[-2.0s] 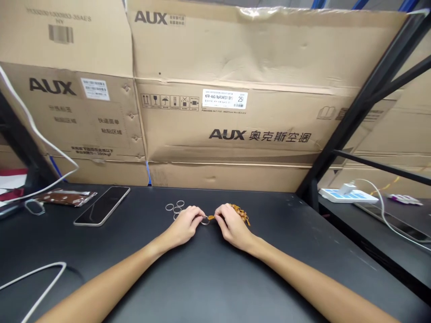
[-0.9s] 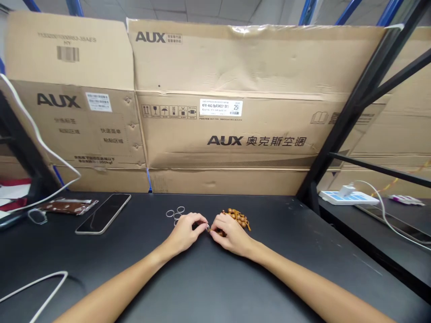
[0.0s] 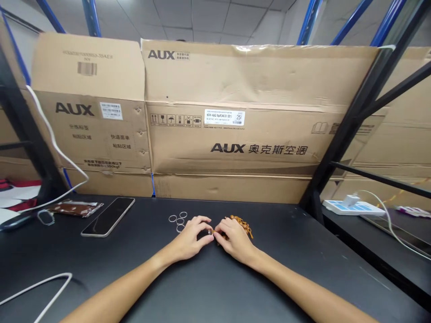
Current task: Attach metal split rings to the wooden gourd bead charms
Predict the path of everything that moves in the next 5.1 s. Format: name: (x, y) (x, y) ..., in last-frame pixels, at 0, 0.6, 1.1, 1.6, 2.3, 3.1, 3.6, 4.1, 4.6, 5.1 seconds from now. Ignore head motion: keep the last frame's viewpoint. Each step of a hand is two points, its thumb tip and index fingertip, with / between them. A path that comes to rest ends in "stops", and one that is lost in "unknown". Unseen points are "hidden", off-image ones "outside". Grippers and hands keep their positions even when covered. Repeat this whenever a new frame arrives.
metal split ring: (210, 232) (211, 237) (212, 235) (212, 236) (213, 240) (212, 241) (214, 238) (213, 239) (213, 238) (210, 232)
left hand: (212, 237)/(214, 235) (213, 243)/(215, 237) (212, 242)/(217, 235) (211, 244)/(216, 235) (211, 248)/(213, 240) (212, 249)/(212, 240) (213, 246)/(213, 237) (215, 246)/(215, 237) (213, 245)/(216, 238) (211, 234)/(212, 233)

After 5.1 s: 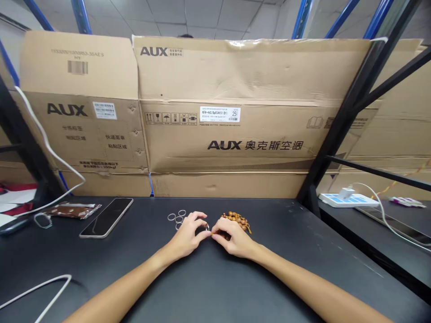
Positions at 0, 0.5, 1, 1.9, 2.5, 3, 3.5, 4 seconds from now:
metal split ring: (208, 229) (195, 228) (183, 227) (176, 220) (171, 216) stops
wooden gourd bead charm: (222, 234) (228, 224) (224, 226) hidden hidden hidden hidden hidden
left hand: (209, 231)/(210, 230) (194, 221)/(187, 229) (190, 229)/(190, 211) (182, 214)/(181, 203) unknown
right hand: (214, 234)/(213, 237) (220, 222)/(218, 220) (214, 229)/(218, 213) (223, 215)/(222, 202) (211, 237)/(207, 217) (211, 243)/(207, 220) unknown

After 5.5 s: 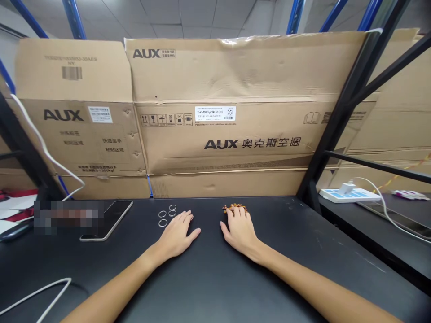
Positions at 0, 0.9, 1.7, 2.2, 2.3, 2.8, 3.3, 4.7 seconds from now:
metal split ring: hidden (193, 223) (202, 227) (204, 229) (205, 230) (206, 230) (206, 229) (207, 233)
wooden gourd bead charm: hidden (217, 225) (215, 228) (218, 238) stops
left hand: (200, 230)/(195, 217) (194, 223)/(194, 223) (203, 225)/(205, 233) (206, 227)/(207, 234) (206, 228)/(207, 235) (207, 230)/(210, 235) (206, 228)/(206, 236) (208, 236)/(206, 241)
right hand: (223, 221)/(226, 212) (218, 225)/(217, 229) (212, 227)/(211, 233) (209, 230)/(212, 239) (209, 229)/(211, 238) (209, 229)/(215, 242) (210, 230)/(211, 239) (210, 234)/(209, 239)

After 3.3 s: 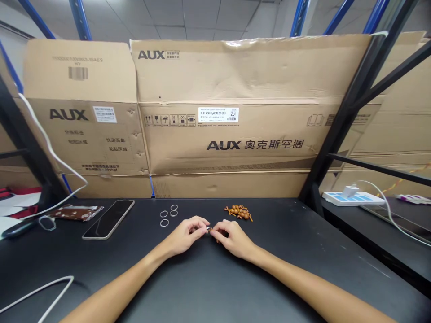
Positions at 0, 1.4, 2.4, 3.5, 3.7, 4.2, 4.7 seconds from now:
metal split ring: (208, 230) (208, 234) (209, 233) (198, 198) stops
wooden gourd bead charm: (218, 236) (219, 238) (218, 237) (206, 198) stops
left hand: (208, 229)/(207, 237) (210, 237)/(208, 242) (207, 233)/(206, 240) (203, 235)/(203, 220) (203, 234)/(203, 220) (203, 234)/(203, 220) (202, 232)/(196, 217)
right hand: (212, 231)/(213, 239) (212, 235)/(211, 239) (212, 229)/(214, 236) (211, 242)/(207, 221) unknown

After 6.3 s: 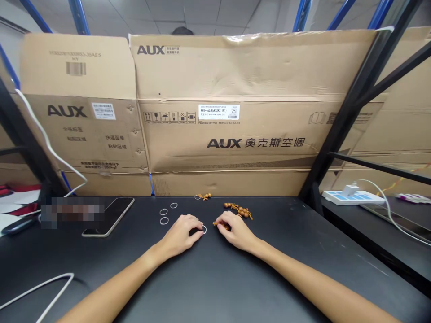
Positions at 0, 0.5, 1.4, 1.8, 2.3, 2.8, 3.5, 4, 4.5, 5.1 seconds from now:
wooden gourd bead charm: (220, 224) (219, 224) (217, 228) stops
left hand: (203, 232)/(205, 232) (204, 232)/(206, 232) (203, 224)/(205, 229) (205, 226)/(206, 235) (209, 230)/(211, 227) (211, 233)/(211, 231) (210, 233)/(205, 241) (209, 235)/(204, 243) (209, 237)/(207, 242) (208, 237)/(207, 240)
right hand: (220, 224)/(217, 227) (217, 223)/(218, 229) (217, 230)/(216, 229) (215, 231)/(211, 230) stops

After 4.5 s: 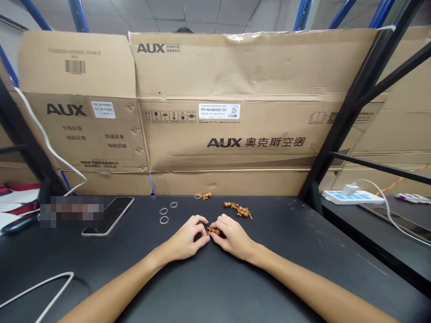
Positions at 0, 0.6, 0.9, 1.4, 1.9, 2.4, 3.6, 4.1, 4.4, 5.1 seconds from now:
metal split ring: (205, 231) (205, 233) (205, 232) (206, 230) (206, 224) (203, 200) stops
metal split ring: (174, 205) (174, 205) (174, 205) (174, 205) (174, 205) (174, 205) (182, 207) (198, 217) (201, 222) (203, 226)
wooden gourd bead charm: (215, 231) (215, 230) (214, 231) (216, 225) (212, 220) (211, 197) stops
wooden gourd bead charm: (230, 205) (230, 205) (230, 205) (230, 205) (230, 205) (230, 205) (227, 204) (215, 221) (217, 226) (213, 227)
left hand: (209, 237)/(206, 242) (208, 236)/(207, 239) (206, 232)/(207, 238) (203, 229)/(205, 235) (209, 239)/(208, 234) (203, 237)/(206, 220) (195, 221)/(191, 211) (199, 227)/(203, 221) (199, 227)/(204, 227) (200, 228)/(202, 230)

